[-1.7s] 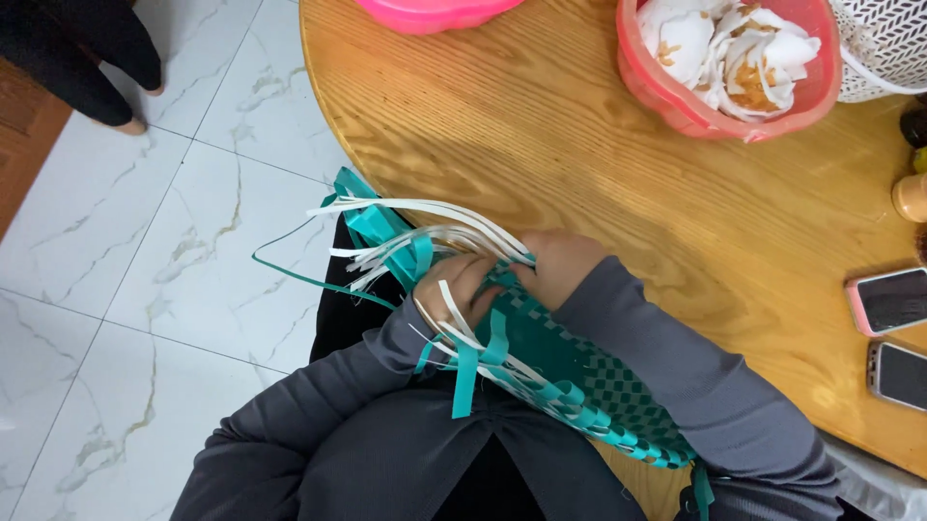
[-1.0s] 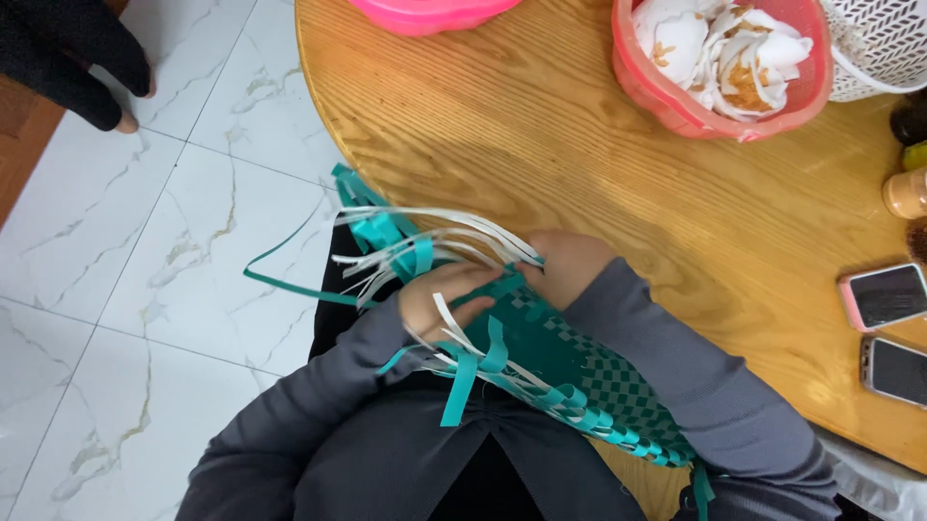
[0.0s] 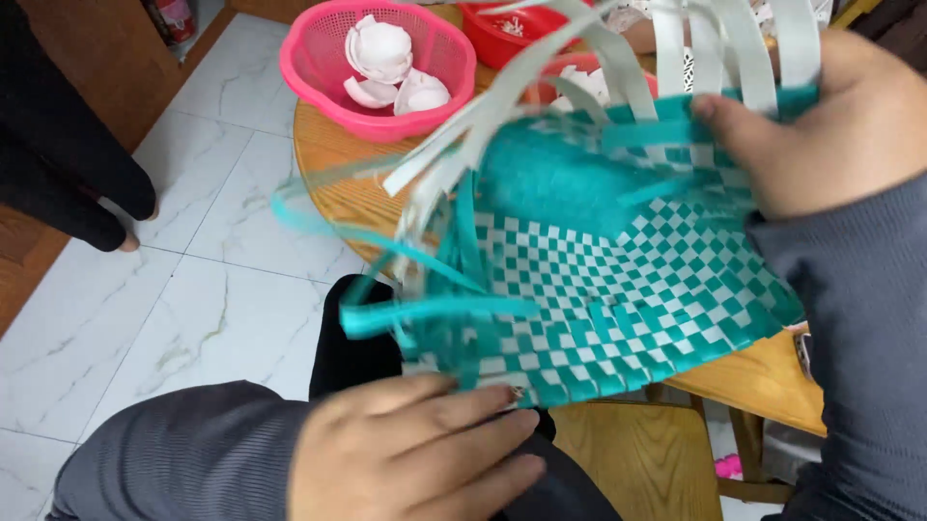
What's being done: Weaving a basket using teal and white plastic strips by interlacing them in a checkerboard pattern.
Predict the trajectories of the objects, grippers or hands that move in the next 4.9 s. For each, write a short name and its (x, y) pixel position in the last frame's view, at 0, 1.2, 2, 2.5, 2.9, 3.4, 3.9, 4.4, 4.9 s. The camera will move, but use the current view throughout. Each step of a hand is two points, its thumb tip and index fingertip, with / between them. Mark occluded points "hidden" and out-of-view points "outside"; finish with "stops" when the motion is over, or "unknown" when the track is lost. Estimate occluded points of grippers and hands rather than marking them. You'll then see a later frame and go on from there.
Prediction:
teal and white woven plastic basket: (594, 253) (497, 310) (497, 268) (477, 291) (498, 294) (501, 241) (480, 242) (488, 244) (480, 248)
left hand: (489, 486)/(538, 466) (335, 338)/(339, 331) (396, 277)/(389, 252) (515, 227)/(535, 169) (459, 355)/(488, 311) (438, 296)/(442, 272) (401, 255)/(441, 247) (465, 425)/(492, 398) (426, 322)/(423, 308)
right hand: (706, 97)/(732, 71) (744, 318)/(778, 312) (644, 385)/(656, 353) (574, 354)/(571, 350) (564, 375)/(572, 367) (507, 334)/(497, 328) (423, 301)/(432, 312) (443, 307)/(436, 313) (427, 348)/(422, 297)

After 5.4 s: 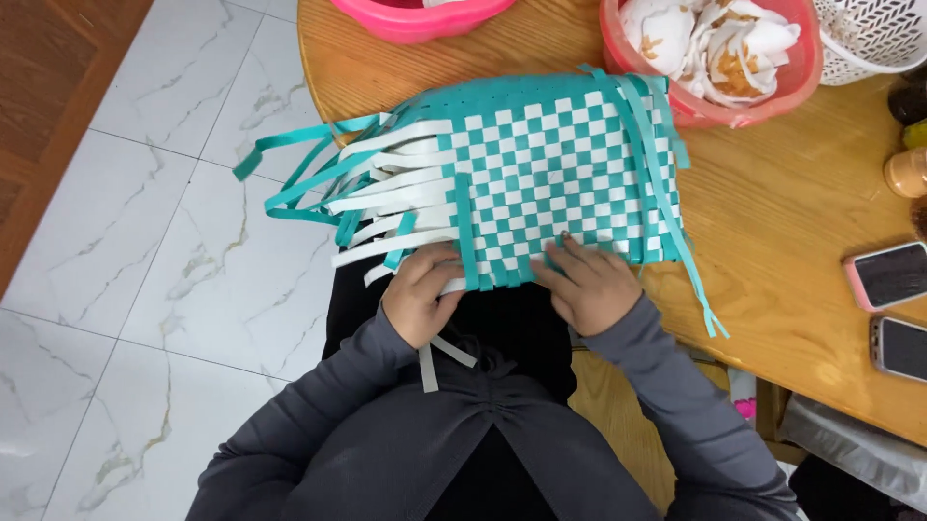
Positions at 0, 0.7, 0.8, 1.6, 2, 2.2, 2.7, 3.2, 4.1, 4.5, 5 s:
teal and white woven plastic basket: (536, 185) (539, 232) (561, 249) (571, 319) (566, 310) (567, 314) (563, 302) stops
left hand: (468, 281)/(465, 268) (456, 305)/(458, 298) (462, 295)/(466, 282) (462, 283)/(463, 284) (465, 312)/(459, 284) (468, 309)/(444, 294) (450, 294)/(455, 285) (456, 298)/(469, 275) (479, 297)/(472, 267) (469, 294)/(469, 281) (481, 305)/(461, 305)
right hand: (550, 281)/(530, 264) (632, 242)/(688, 185) (661, 292)/(733, 249) (567, 330)/(568, 250) (532, 290)/(497, 213) (529, 270)/(517, 227) (582, 187)/(564, 192) (612, 186)/(581, 190) (556, 208)/(573, 207) (554, 215)/(572, 215) (560, 216)/(574, 214)

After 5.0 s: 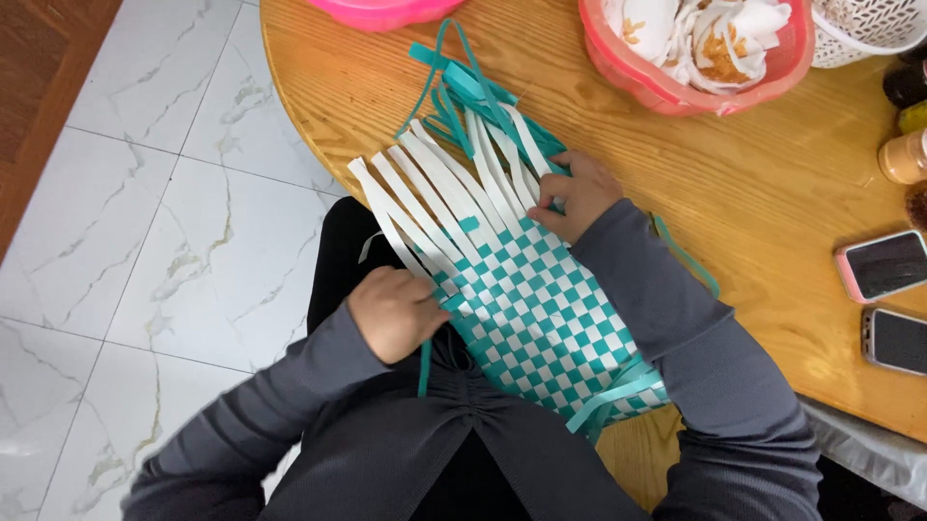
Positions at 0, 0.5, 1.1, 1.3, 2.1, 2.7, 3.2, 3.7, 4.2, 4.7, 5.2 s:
left hand: (450, 307)/(430, 307) (551, 221)/(547, 202) (551, 220)/(549, 199) (551, 220)/(550, 199) (545, 224)/(551, 200) (552, 233)/(570, 192) (478, 206)/(483, 165) (533, 201)/(531, 173) (486, 91)/(488, 112) (456, 255)/(448, 239) (375, 282)/(391, 282)
right hand: (535, 210)/(550, 208) (566, 195)/(570, 166) (590, 166)/(584, 165) (589, 168)/(584, 166) (567, 182)/(576, 180) (570, 187)/(584, 169) (536, 206)/(519, 164) (531, 208)/(535, 183) (541, 208)/(546, 195) (530, 238)/(552, 209) (551, 244)/(573, 220)

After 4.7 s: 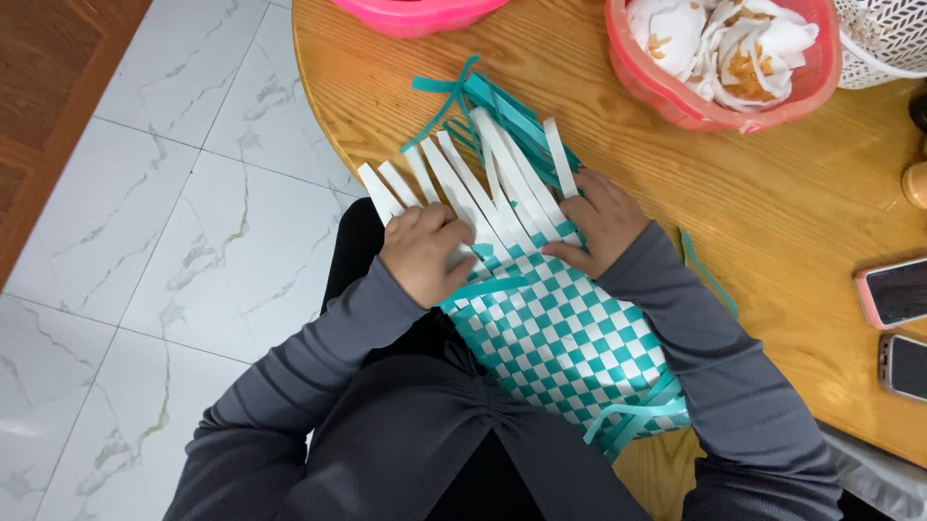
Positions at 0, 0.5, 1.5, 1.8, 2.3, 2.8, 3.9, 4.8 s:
teal and white woven plastic basket: (565, 318) (563, 322) (595, 340) (590, 341) (593, 329) stops
left hand: (470, 260)/(464, 243) (389, 282)/(404, 283) (510, 366)/(524, 330) (568, 398)/(602, 389) (487, 277)/(472, 252) (437, 249)/(446, 254) (466, 316)/(447, 308) (481, 336)/(464, 306)
right hand: (545, 247)/(569, 219) (566, 253)/(590, 230) (641, 259)/(646, 227) (674, 258)/(686, 233) (664, 258)/(673, 237) (666, 256)/(672, 240) (667, 255)/(673, 236) (658, 255)/(665, 239)

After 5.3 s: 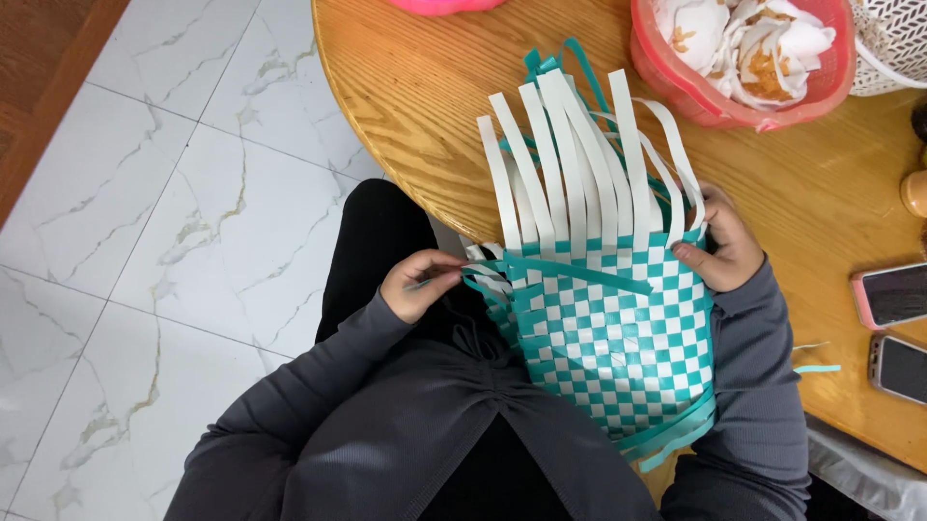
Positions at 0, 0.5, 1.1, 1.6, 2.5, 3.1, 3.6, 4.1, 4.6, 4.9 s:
left hand: (459, 280)/(462, 267) (478, 299)/(461, 287) (463, 264)/(477, 257) (475, 288)/(469, 279) (485, 277)/(502, 261) (460, 286)/(470, 276) (485, 275)/(475, 248) (483, 282)/(482, 272) (457, 275)/(462, 276) (462, 278)/(466, 277)

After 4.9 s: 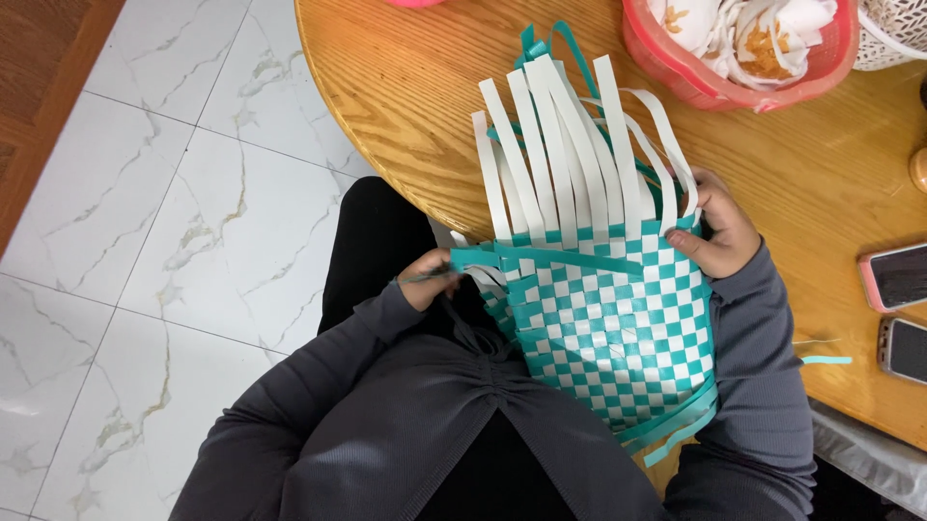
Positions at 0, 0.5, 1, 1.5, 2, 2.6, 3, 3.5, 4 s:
left hand: (458, 271)/(463, 271) (419, 333)/(441, 304) (441, 269)/(442, 243) (462, 269)/(469, 255) (519, 278)/(518, 233) (491, 263)/(508, 252) (497, 293)/(494, 265) (491, 296)/(461, 237) (496, 280)/(487, 271)
right hand: (669, 231)/(680, 217) (667, 232)/(679, 220) (667, 235)/(680, 222) (664, 234)/(677, 219) (639, 230)/(645, 216) (648, 206)/(643, 219) (661, 214)/(650, 221) (644, 229)/(655, 221) (644, 227)/(651, 219)

